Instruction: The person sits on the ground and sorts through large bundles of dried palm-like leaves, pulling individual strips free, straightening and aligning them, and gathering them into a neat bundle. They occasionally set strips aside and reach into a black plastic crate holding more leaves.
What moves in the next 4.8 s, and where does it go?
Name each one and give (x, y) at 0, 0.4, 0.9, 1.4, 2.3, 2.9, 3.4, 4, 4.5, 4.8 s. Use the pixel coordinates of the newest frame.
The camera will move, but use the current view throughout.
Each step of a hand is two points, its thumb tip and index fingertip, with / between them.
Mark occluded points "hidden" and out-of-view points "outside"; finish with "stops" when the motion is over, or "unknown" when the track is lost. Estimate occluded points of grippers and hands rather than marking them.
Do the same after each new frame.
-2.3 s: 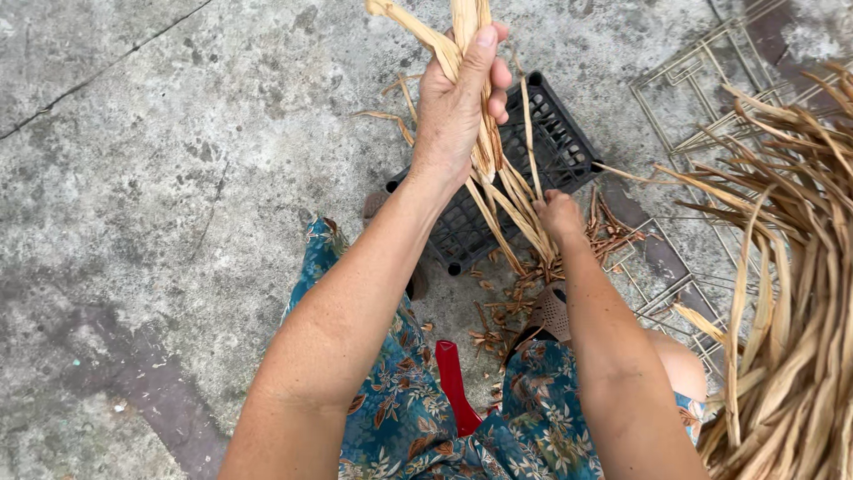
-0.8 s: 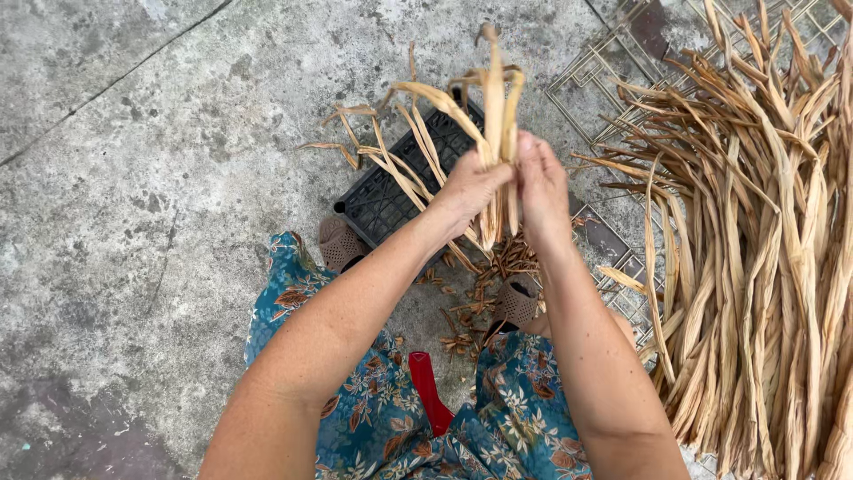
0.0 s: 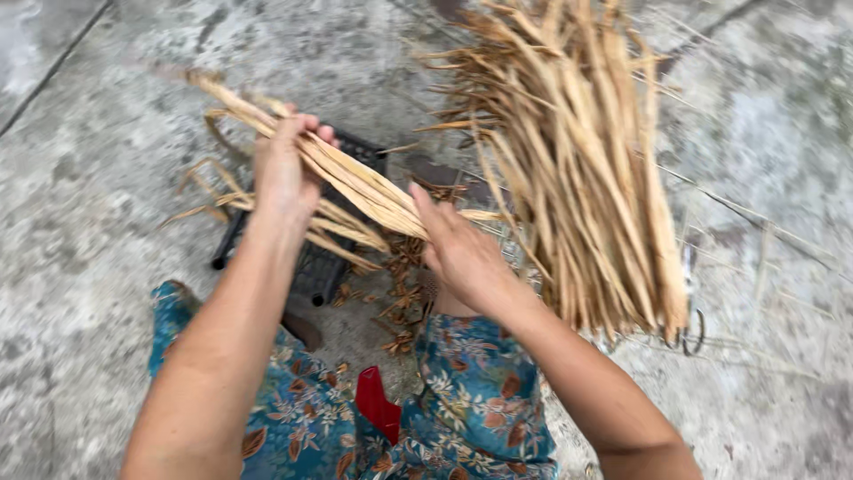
thick bunch of dried leaf strips: (340, 168) (661, 133) (624, 171) (628, 178) hidden hidden hidden hidden hidden hidden
small bunch of curly dried leaf strips: (313, 224) (313, 224) (313, 224) (313, 224) (299, 208) (300, 187) (339, 167) (318, 162) (311, 164) (295, 154)
left hand: (309, 112)/(306, 102) outside/(650, 16) (632, 259)/(651, 223) (503, 216)/(507, 177) (150, 117)/(150, 102) (204, 125)/(213, 116) (308, 148)/(322, 156) (293, 143)/(301, 143) (277, 139)/(288, 140) (249, 129)/(264, 125)
right hand: (435, 247)/(421, 179) (677, 281)/(710, 228) (625, 283)/(653, 244) (623, 279)/(678, 238) (329, 247)/(343, 199) (314, 207)/(322, 205) (351, 196)/(348, 188) (327, 198)/(321, 191) (326, 203)/(322, 191) (334, 189)/(328, 176)

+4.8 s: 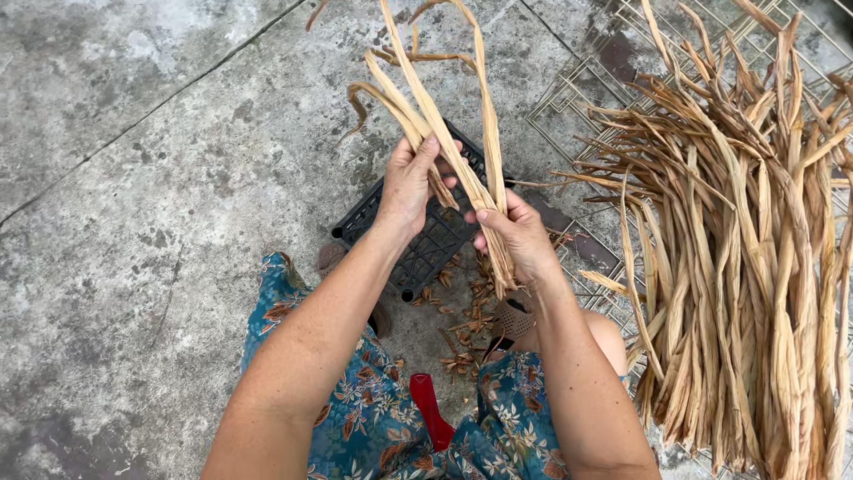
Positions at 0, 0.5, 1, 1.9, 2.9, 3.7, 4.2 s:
small bunch of curly dried leaf strips: (462, 171) (424, 141) (439, 174) (461, 170) (449, 163) (487, 192) (461, 186)
left hand: (430, 136)/(441, 136) (358, 102)/(365, 104) (411, 124)/(418, 127) (466, 179)/(476, 178) (460, 173)/(469, 168) (492, 212)/(500, 211) (473, 205)/(479, 202)
right hand: (480, 211)/(477, 196) (469, 226)/(465, 212) (454, 219)/(451, 215) (485, 196)/(483, 185) (515, 188)/(504, 179) (514, 190)/(498, 180) (503, 189)/(496, 192)

